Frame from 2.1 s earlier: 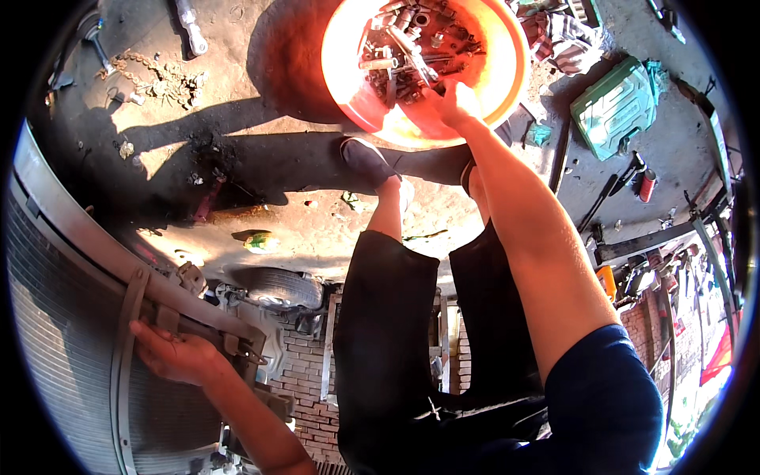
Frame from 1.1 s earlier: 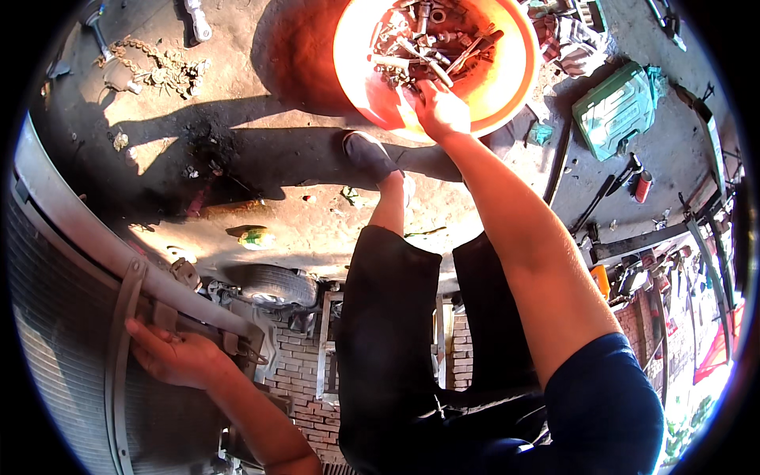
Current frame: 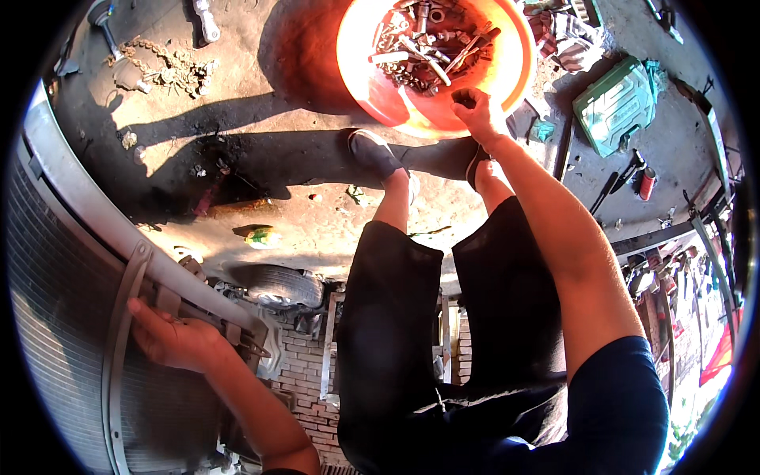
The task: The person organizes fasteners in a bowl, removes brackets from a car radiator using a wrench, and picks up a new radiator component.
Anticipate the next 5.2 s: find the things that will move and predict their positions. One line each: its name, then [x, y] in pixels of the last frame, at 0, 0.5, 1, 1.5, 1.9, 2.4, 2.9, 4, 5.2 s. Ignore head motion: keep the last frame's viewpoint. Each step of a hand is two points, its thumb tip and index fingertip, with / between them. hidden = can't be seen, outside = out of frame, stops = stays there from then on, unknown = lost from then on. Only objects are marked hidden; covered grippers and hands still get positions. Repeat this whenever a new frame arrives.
small metal bolt: hidden hidden hidden hidden hidden hidden [381, 30] [166, 242] [164, 237]
left hand: [130, 306]/[141, 300] [130, 305]/[141, 294] [132, 300]/[141, 297] [129, 311]/[140, 302] [129, 323]/[144, 312] [135, 312]/[146, 309] [139, 326]/[157, 329] [154, 279]/[154, 272] [164, 281]/[151, 268]
right hand: [450, 105]/[449, 98] [455, 104]/[448, 94] [452, 102]/[446, 95] [408, 96]/[426, 96] [391, 73]/[397, 51] [423, 85]/[429, 64] [380, 46]/[385, 28] [174, 245]/[177, 227] [165, 238]/[174, 232]

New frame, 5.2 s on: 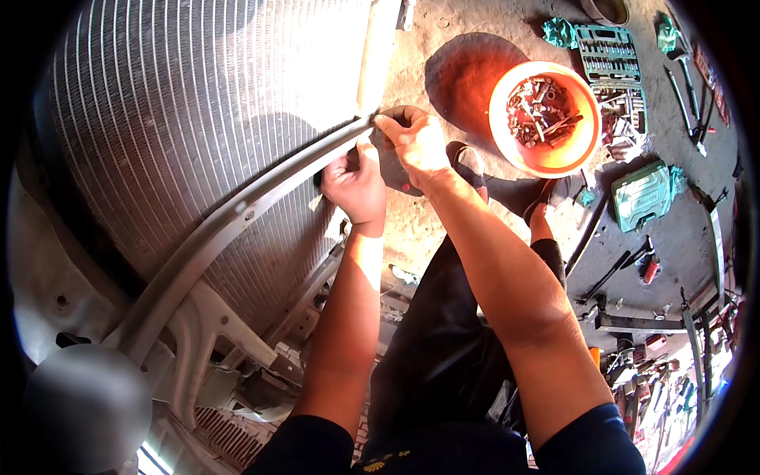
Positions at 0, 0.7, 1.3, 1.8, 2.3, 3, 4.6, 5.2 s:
left hand: [362, 143]/[357, 128] [360, 140]/[355, 130] [356, 139]/[359, 133] [356, 136]/[358, 133] [354, 137]/[356, 133] [354, 135]/[354, 128] [350, 134]/[354, 130] [350, 130]/[352, 127]
right hand: [380, 118]/[380, 122] [379, 120]/[386, 128] [372, 122]/[381, 129] [369, 121]/[374, 126] [365, 122]/[375, 130] [368, 118]/[374, 133] [366, 123]/[380, 123] [361, 118]/[370, 130]

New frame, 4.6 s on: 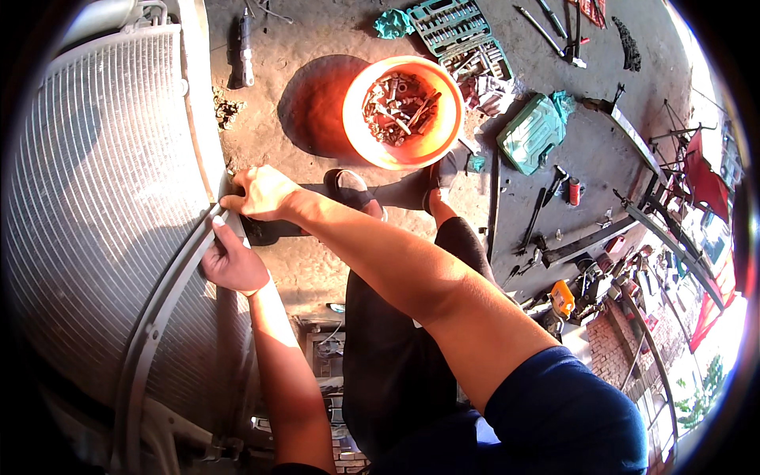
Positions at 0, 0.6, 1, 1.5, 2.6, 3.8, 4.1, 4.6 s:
L-shaped metal socket wrench: [420, 112] [420, 112] [420, 112] [418, 112] [638, 322] hidden hidden hidden
left hand: [213, 221]/[217, 213] [211, 218]/[214, 212] [205, 222]/[224, 234] [195, 244]/[195, 254] [361, 383]/[348, 373] [338, 371]/[333, 362] [341, 366]/[337, 357] [339, 364]/[336, 356]
right hand: [226, 201]/[241, 193] [221, 199]/[235, 204] [327, 172]/[335, 177] [422, 104]/[422, 108] [619, 320]/[606, 305] [573, 301]/[566, 303] [577, 312]/[570, 315] [587, 312]/[578, 320]

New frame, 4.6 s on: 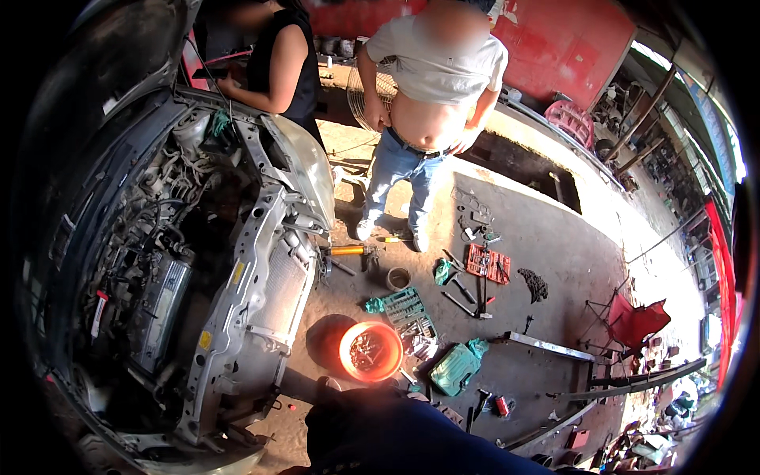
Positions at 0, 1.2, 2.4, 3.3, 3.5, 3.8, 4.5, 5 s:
L-shaped metal socket wrench: hidden [457, 387] [372, 373] [306, 342] [300, 342] [301, 342] [299, 343] [299, 353]
right hand: [454, 407]/[454, 418] [458, 390]/[460, 391] [367, 379]/[377, 376] [302, 348]/[306, 352] [298, 348]/[302, 351] [300, 351]/[304, 347] [300, 346]/[301, 354] [300, 346]/[299, 353]

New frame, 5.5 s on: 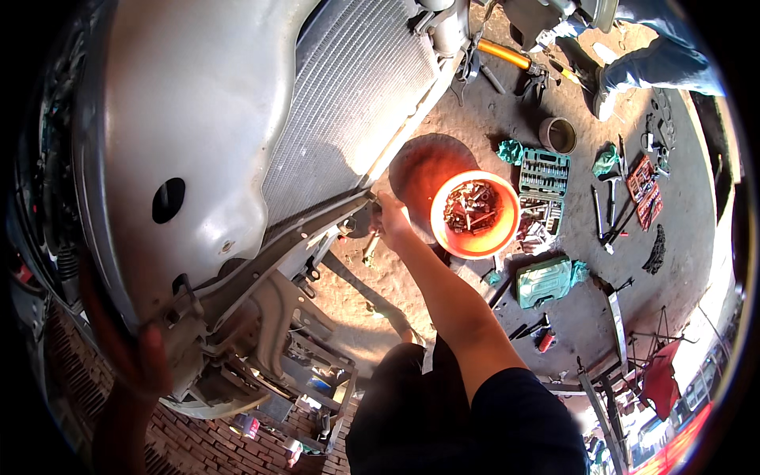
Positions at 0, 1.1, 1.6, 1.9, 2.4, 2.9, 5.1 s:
L-shaped metal socket wrench: [376, 217] [370, 219] [372, 212] [374, 198] [377, 204] [373, 210] [370, 205]
left hand: [142, 332]/[88, 253] [130, 330]/[81, 267] [124, 335]/[80, 276] [126, 335]/[82, 275] [131, 334]/[82, 271] [128, 337]/[78, 274] [122, 319]/[80, 259]
right hand: [379, 192]/[377, 206] [379, 188]/[377, 203] [375, 189]/[372, 206] [373, 191]/[372, 203] [378, 183]/[376, 202] [376, 183]/[374, 202] [372, 188]/[361, 196]

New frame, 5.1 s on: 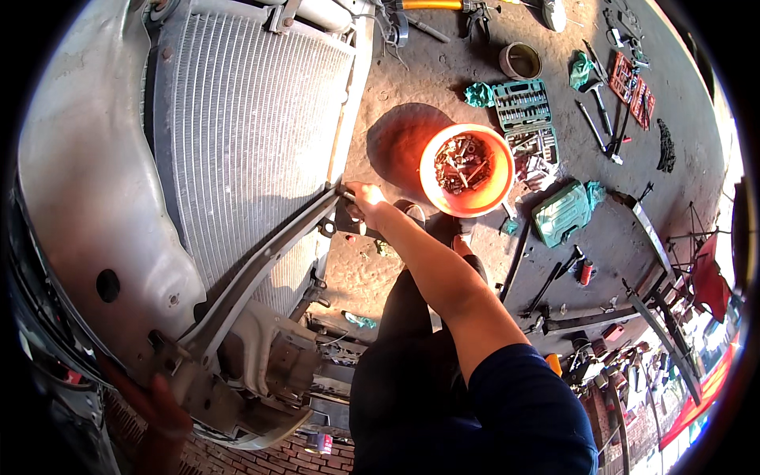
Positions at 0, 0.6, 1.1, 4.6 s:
L-shaped metal socket wrench: [353, 199] [358, 183] [357, 197] [352, 199]
left hand: [147, 379]/[102, 342] [131, 361]/[92, 336] [142, 373]/[96, 342] [146, 387]/[101, 360]

